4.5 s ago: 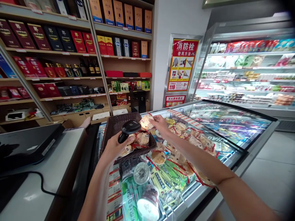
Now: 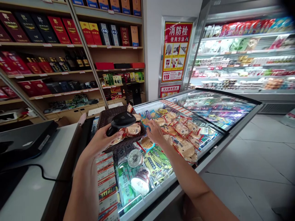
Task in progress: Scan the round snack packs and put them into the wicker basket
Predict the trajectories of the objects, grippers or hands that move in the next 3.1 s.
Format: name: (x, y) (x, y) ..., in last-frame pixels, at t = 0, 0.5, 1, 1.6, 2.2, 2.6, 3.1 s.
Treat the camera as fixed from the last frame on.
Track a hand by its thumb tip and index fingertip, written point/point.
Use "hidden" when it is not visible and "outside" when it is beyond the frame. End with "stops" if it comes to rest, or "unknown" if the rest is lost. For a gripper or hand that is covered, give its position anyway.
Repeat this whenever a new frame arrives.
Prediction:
black handheld barcode scanner: (122, 121) (125, 122) (131, 124) (134, 122) (128, 119) stops
round snack pack: (147, 143) (149, 141) (154, 120) (151, 118) (144, 123) stops
left hand: (126, 132)/(121, 132) (128, 132)/(124, 132) (134, 134)/(131, 128) (136, 131)/(129, 125) (129, 130)/(124, 125) stops
right hand: (147, 129)/(145, 126) (149, 139)/(151, 134) (156, 121)/(159, 121) (150, 122)/(153, 122) (147, 126)/(148, 119) (147, 126)/(147, 119) (177, 126)/(178, 123)

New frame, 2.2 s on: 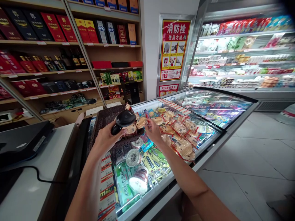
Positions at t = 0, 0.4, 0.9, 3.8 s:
left hand: (126, 130)/(121, 125) (128, 130)/(123, 124) (128, 130)/(123, 126) (127, 133)/(122, 135)
right hand: (144, 125)/(146, 119) (145, 125)/(145, 119) (175, 125)/(176, 122) unknown

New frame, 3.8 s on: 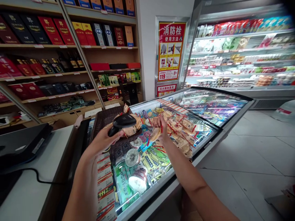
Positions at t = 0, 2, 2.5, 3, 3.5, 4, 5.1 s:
black handheld barcode scanner: (123, 122) (139, 132) (100, 118) (114, 119) (121, 122) (126, 131) (108, 118)
round snack pack: hidden hidden (182, 147) (182, 147) (178, 142) (162, 145) (126, 128)
left hand: (125, 133)/(120, 136) (139, 145)/(136, 136) (106, 129)/(103, 131) (116, 131)/(112, 131) (123, 134)/(117, 133) (126, 143)/(126, 133) (112, 131)/(106, 132)

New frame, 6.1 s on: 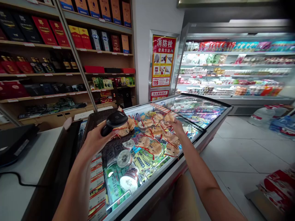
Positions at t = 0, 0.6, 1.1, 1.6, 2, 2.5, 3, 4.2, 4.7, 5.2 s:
black handheld barcode scanner: (116, 120) (121, 125) (97, 118) (109, 119) (117, 120) (122, 122) (128, 129) (118, 123) (104, 118) (102, 117)
round snack pack: (170, 118) (138, 121) (117, 125) (121, 127) hidden hidden hidden hidden hidden hidden
round snack pack: hidden hidden hidden hidden (175, 141) (162, 132) (143, 131) (140, 122) hidden hidden
left hand: (118, 130)/(113, 127) (123, 135)/(121, 129) (102, 128)/(98, 130) unknown
right hand: (165, 121)/(168, 120) (135, 125)/(138, 124) (112, 124)/(116, 123) (137, 132)/(139, 129) (168, 141)/(176, 136) (163, 128)/(165, 128) (147, 127)/(150, 129) (137, 126)/(142, 126) unknown

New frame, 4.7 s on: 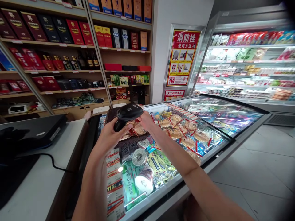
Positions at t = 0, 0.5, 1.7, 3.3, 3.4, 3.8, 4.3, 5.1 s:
black handheld barcode scanner: (128, 114) (126, 112) hidden (114, 107) (115, 106) (120, 108) (133, 111) (144, 118)
round snack pack: hidden hidden (173, 138) hidden (130, 111) (129, 118) hidden hidden
round snack pack: hidden hidden hidden hidden hidden (151, 138) (159, 137) (174, 135)

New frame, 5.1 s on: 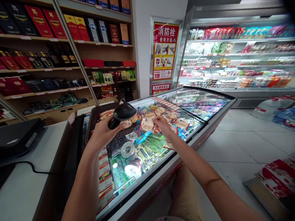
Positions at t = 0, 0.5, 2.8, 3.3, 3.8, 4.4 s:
black handheld barcode scanner: (123, 113) (135, 127) (106, 110) (108, 110) (118, 112) (123, 116)
round snack pack: (147, 124) (151, 127) (131, 117) (131, 117) (131, 117) hidden
round snack pack: hidden hidden hidden hidden (144, 115) (138, 122)
left hand: (126, 124)/(122, 119) (134, 137)/(132, 130) (111, 118)/(107, 120) (112, 119)/(108, 119) (120, 120)/(116, 118) (125, 125)/(119, 117)

